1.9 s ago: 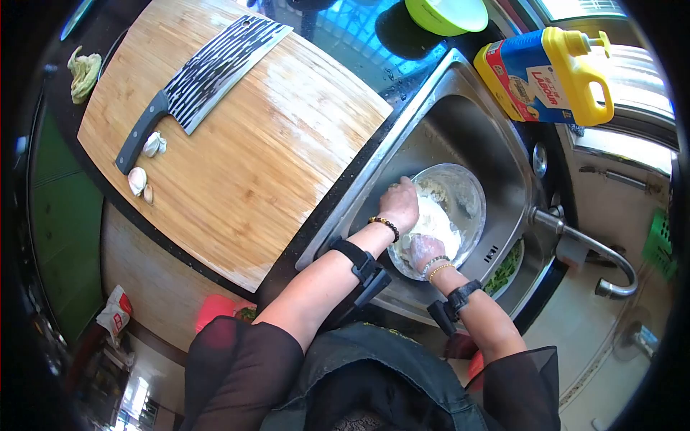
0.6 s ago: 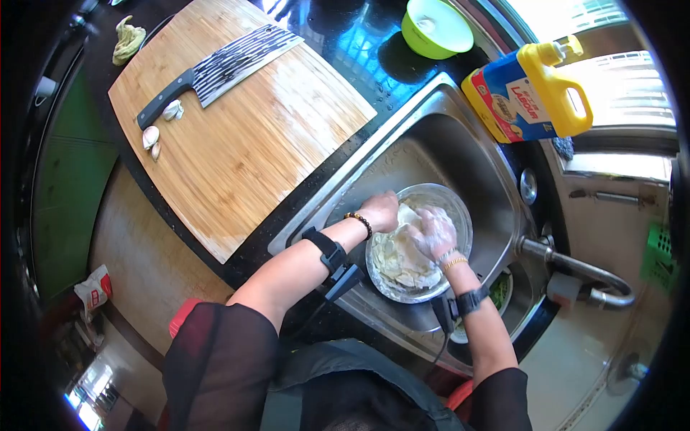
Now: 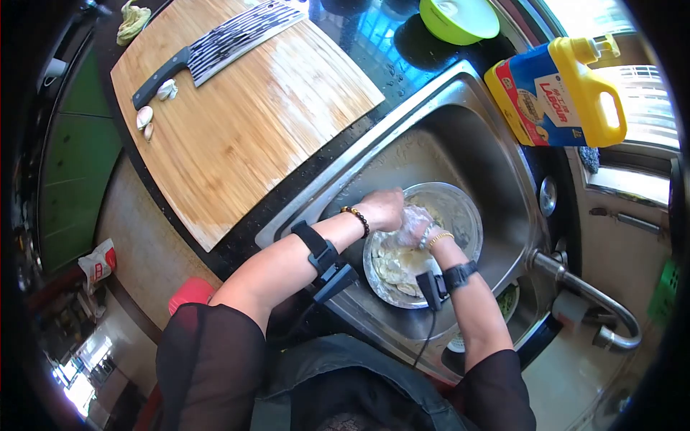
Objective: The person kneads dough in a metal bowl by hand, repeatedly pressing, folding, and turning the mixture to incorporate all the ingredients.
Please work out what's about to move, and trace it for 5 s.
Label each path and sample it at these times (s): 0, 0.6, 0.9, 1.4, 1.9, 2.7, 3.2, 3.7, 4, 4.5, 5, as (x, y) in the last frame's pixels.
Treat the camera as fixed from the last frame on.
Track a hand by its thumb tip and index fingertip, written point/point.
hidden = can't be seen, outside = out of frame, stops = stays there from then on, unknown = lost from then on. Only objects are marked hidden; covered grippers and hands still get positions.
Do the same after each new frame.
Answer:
white dough: (403, 262) (418, 253) (415, 255) (414, 261) (420, 239) (431, 238) (421, 247) (418, 245) (432, 242) (422, 238) (424, 240)
metal mixing bowl: (423, 245) (422, 243) (422, 243) (420, 241) (420, 235) (425, 231) (424, 243) (426, 241) (426, 242) (422, 243) (419, 240)
right hand: (391, 245)/(394, 221) (433, 274)/(438, 247) (428, 283)/(427, 258) (422, 295)/(427, 292) (390, 255)/(395, 250) (394, 219)/(398, 216) (449, 275)/(457, 273) (445, 255)/(441, 248) (457, 265)/(473, 256) (410, 274)/(432, 255) (399, 269)/(405, 260)

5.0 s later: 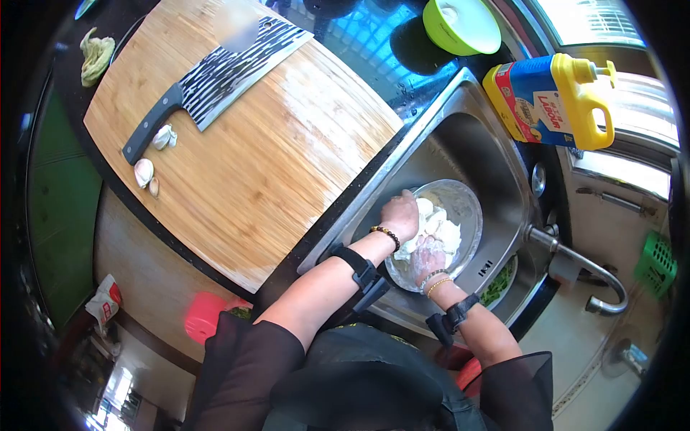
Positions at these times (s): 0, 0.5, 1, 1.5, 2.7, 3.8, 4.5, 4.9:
white dough: (433, 232) (435, 227) (439, 227) (421, 238) (428, 256) (438, 234) (443, 227) (434, 235)
right hand: (416, 261)/(419, 251) (416, 246)/(421, 238) (417, 249)/(429, 236) (413, 214)/(425, 193) (431, 271)/(426, 252) (409, 239)/(414, 235) (406, 206)/(409, 203) (452, 238)/(462, 230)

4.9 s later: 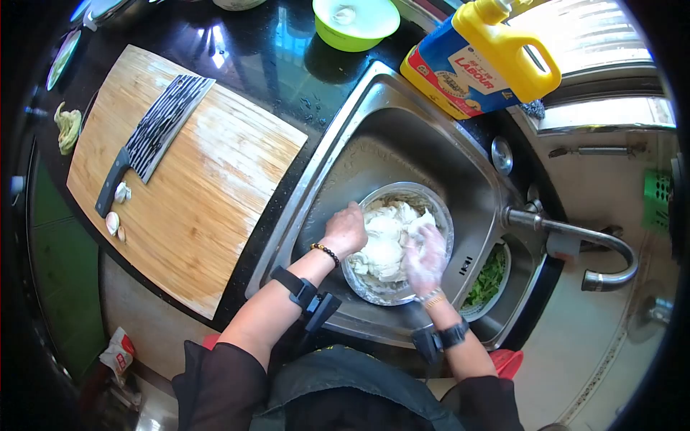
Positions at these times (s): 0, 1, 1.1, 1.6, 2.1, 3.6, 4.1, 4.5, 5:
white dough: (388, 241) (388, 239) (387, 240) (389, 242) (399, 237) (386, 247) (402, 242) (394, 243) (392, 245)
right hand: (408, 241)/(420, 230) (393, 252)/(416, 228) (389, 264)/(411, 235) (391, 277)/(405, 258) (371, 274)/(377, 260) (394, 226)/(410, 206) (416, 259)/(434, 232) (395, 275)/(400, 253) (378, 271)/(378, 267)

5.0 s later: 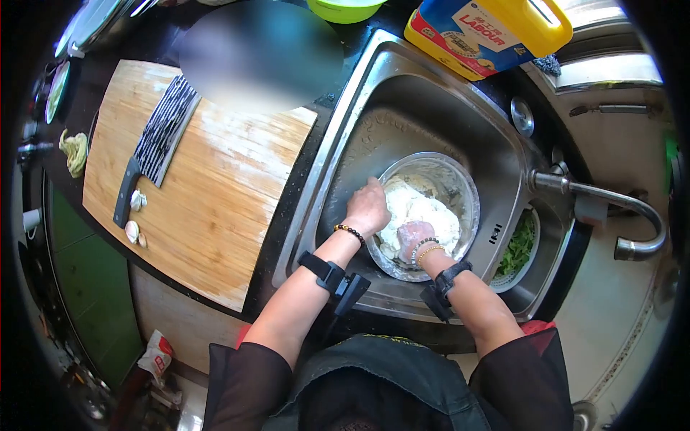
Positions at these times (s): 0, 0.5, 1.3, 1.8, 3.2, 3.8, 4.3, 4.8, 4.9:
white dough: (418, 218) (421, 215) (405, 235) (434, 228) (416, 210) (415, 219) (418, 214) (426, 213) (427, 211)
right hand: (407, 246)/(406, 241) (400, 238)/(398, 232) (386, 204)/(393, 183) (453, 243)/(465, 222) (402, 202)/(410, 190) (411, 250)/(415, 232) (395, 243)/(406, 239) (389, 226)/(390, 224) (387, 225)/(390, 223)

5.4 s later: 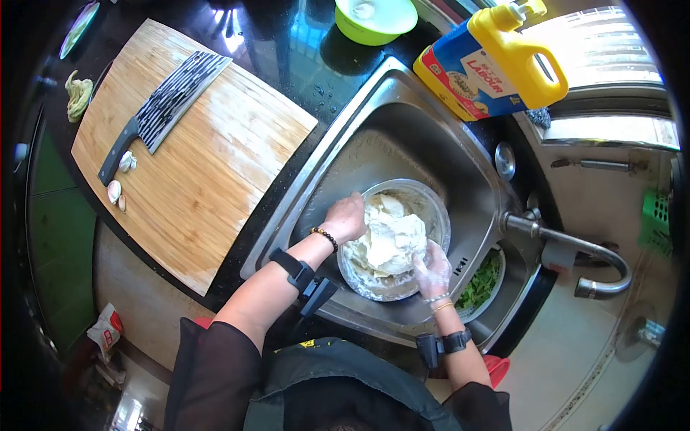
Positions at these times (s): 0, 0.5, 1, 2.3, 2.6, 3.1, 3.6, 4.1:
white dough: (391, 238) (388, 234) (393, 236) (392, 230) (392, 230) (389, 248) (389, 242) (379, 249)
right hand: (416, 256)/(427, 244) (397, 249)/(414, 235) (411, 263)/(428, 248) (377, 253)/(378, 251) (378, 251)/(382, 245) (409, 213)/(421, 217) (408, 225)/(419, 211) (377, 271)/(395, 271)

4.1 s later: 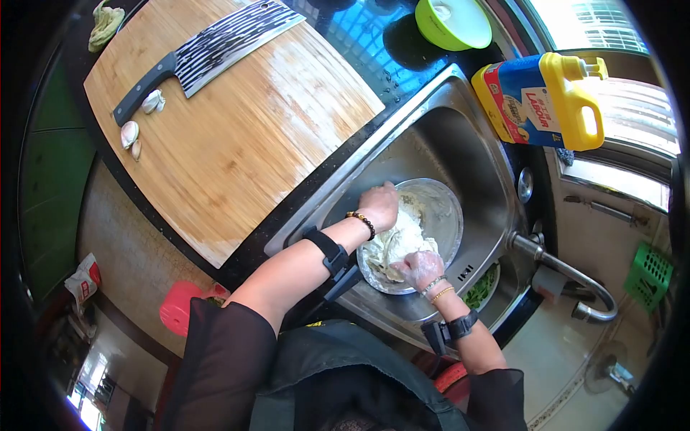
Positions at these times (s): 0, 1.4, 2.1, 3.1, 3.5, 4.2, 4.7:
white dough: (399, 244) (400, 243) (393, 246) (406, 253) (408, 251) (407, 230) (409, 226)
right hand: (394, 264)/(409, 267) (388, 242)/(397, 227) (374, 222)/(380, 210) (421, 270)/(425, 245) (414, 271)/(424, 272) (375, 232)/(381, 221) (379, 213)/(384, 206)

